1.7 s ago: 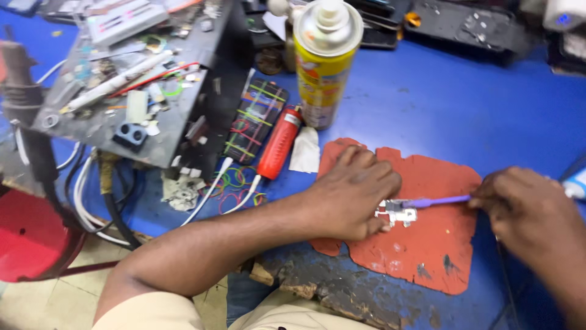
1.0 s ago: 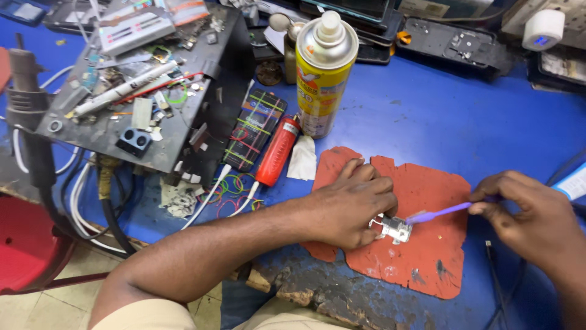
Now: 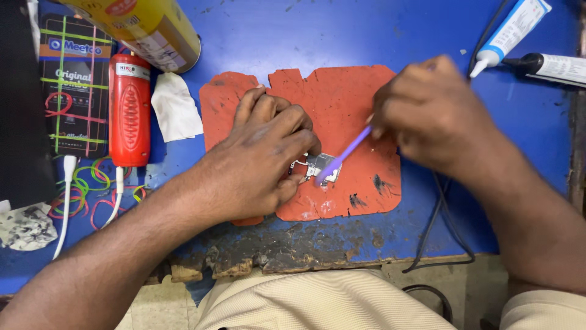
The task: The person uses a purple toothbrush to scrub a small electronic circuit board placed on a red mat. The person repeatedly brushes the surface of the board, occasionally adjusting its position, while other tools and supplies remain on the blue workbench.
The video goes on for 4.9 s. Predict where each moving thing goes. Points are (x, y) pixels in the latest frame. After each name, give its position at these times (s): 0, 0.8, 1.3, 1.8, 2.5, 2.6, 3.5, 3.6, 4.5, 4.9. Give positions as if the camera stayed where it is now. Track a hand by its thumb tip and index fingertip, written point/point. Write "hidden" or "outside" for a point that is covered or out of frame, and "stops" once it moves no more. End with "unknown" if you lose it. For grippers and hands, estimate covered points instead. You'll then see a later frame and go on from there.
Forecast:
purple toothbrush: (354, 144) (359, 139) (363, 141) (361, 149) (362, 137) (344, 156) (351, 153) (349, 160) (346, 164) (355, 155)
left hand: (296, 182)/(307, 150) (296, 180)/(309, 153) (298, 187)/(311, 159) (299, 187)/(309, 156) (307, 191)/(292, 150) (308, 195)/(292, 146) (303, 202)/(288, 148) (305, 203)/(290, 147) (303, 207)/(291, 154) (302, 205)/(290, 154)
right hand: (394, 117)/(388, 127) (401, 121)/(390, 131) (396, 126)/(386, 134) (398, 129)/(390, 134) (389, 131)/(390, 132) (390, 134)/(385, 137) (391, 137)/(385, 140) (393, 142)/(387, 143) (390, 142)/(385, 145) (393, 139)/(386, 141)

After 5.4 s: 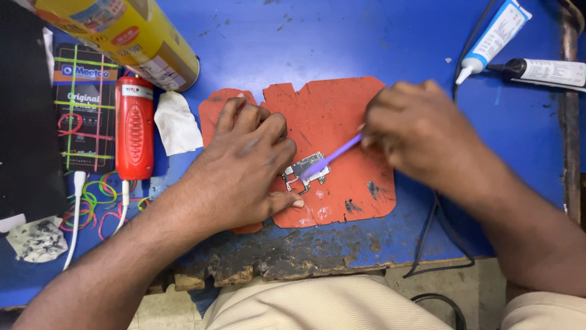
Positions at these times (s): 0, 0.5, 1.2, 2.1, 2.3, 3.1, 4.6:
purple toothbrush: (342, 150) (354, 141) (350, 142) (348, 142) (346, 154) (335, 165) (325, 149)
left hand: (293, 206)/(279, 156) (293, 206)/(279, 156) (293, 205)/(278, 154) (293, 209)/(278, 157) (290, 203)/(277, 159) (278, 187)/(275, 163) (270, 182)/(277, 152)

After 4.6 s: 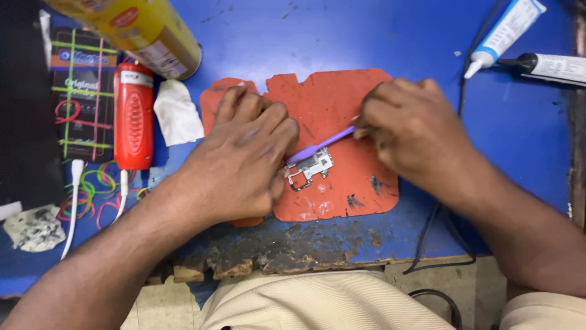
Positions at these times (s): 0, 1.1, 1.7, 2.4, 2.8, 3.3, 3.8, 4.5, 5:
purple toothbrush: (331, 140) (355, 147) (349, 154) (346, 163) (360, 138) (344, 159) (337, 168) (343, 146) (335, 156)
left hand: (274, 173)/(283, 142) (288, 192)/(298, 151) (285, 192)/(299, 154) (284, 189)/(298, 154) (290, 191)/(299, 154) (288, 191)/(298, 156) (287, 190)/(299, 156) (292, 190)/(300, 155) (279, 182)/(301, 148)
right hand: (381, 123)/(375, 127) (395, 128)/(392, 124) (386, 133)/(376, 131) (394, 137)/(382, 138) (387, 127)/(385, 128) (387, 134)/(379, 138) (384, 136)/(374, 141) (377, 126)/(371, 130) (379, 127)/(371, 136)

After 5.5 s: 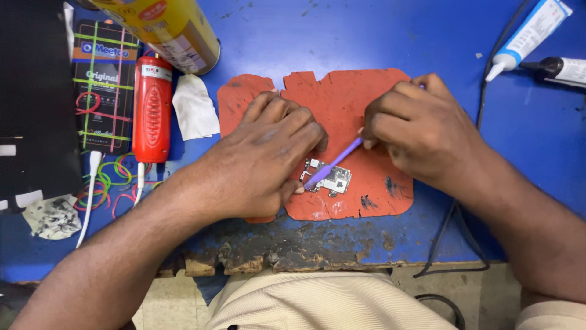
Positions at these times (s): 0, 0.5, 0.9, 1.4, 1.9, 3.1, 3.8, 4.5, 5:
purple toothbrush: (342, 156) (348, 149) (347, 147) (343, 157) (350, 157) (352, 166) (366, 150) stops
right hand: (391, 127)/(383, 135) (392, 123)/(381, 130) (390, 123)/(380, 132) (396, 124)/(383, 136) (392, 130)/(385, 138) (401, 134)/(392, 142) (401, 131)/(395, 137) stops

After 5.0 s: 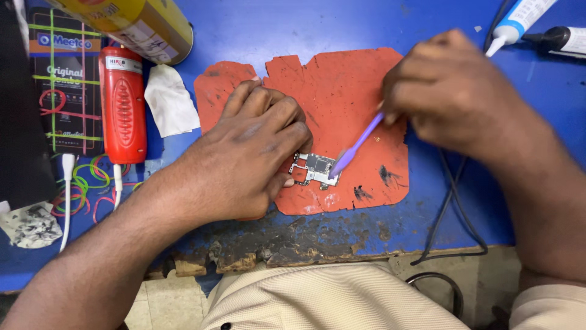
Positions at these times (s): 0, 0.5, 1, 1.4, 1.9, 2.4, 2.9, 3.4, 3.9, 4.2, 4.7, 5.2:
purple toothbrush: (363, 137) (350, 154) (364, 120) (350, 129) (367, 122) (347, 131) (366, 120) (343, 133) (379, 114) (369, 112) (394, 88) (376, 122)
small circuit board: (316, 169) (318, 169) (326, 157) (327, 156) (328, 157) (325, 158) stops
left hand: (278, 172)/(297, 143) (282, 173)/(301, 142) (306, 187)/(294, 140) (309, 186)/(297, 139) (306, 183)/(297, 140) (309, 186)/(296, 140) (308, 185)/(297, 139) (306, 186)/(296, 140) (308, 185)/(297, 139) (305, 186)/(296, 140) (314, 192)/(300, 135) (301, 186)/(301, 135)
right hand: (399, 115)/(393, 123) (405, 123)/(395, 130) (412, 104)/(411, 98) (399, 111)/(392, 113) (401, 108)/(390, 112) (402, 114)/(391, 121) (400, 102)/(392, 109) (401, 115)/(393, 119) (408, 99)/(398, 102) (426, 98)/(415, 102) (426, 74)/(437, 61) (404, 104)/(395, 103)

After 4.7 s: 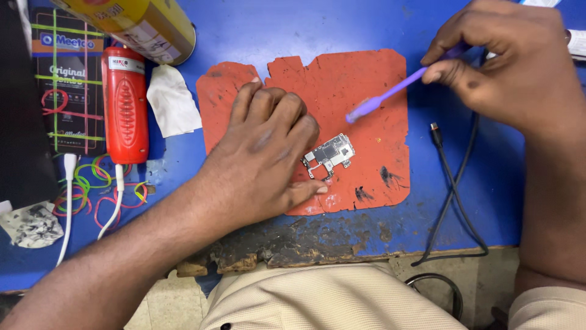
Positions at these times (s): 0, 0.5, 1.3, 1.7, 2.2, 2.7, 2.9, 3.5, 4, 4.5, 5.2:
purple toothbrush: (399, 87) (381, 121) (362, 146) (399, 80) (404, 82) (403, 85) (401, 87) (399, 88) (401, 89) (369, 144) (364, 155)
left hand: (318, 191)/(305, 134) (305, 185)/(305, 134) (302, 187)/(306, 135) (303, 186)/(307, 133) (306, 187)/(308, 136) (305, 188)/(308, 138) (305, 187)/(310, 137) (308, 185)/(310, 141) (306, 184)/(311, 144) stops
right hand: (432, 73)/(444, 60) (410, 103)/(401, 103) (399, 116)/(391, 118) (439, 59)/(442, 60) (439, 61)/(442, 62) (433, 65)/(442, 63) (431, 67)/(440, 67) (430, 69)/(439, 69) (433, 72)/(443, 72) (408, 122)/(404, 117) (408, 128)/(392, 130)

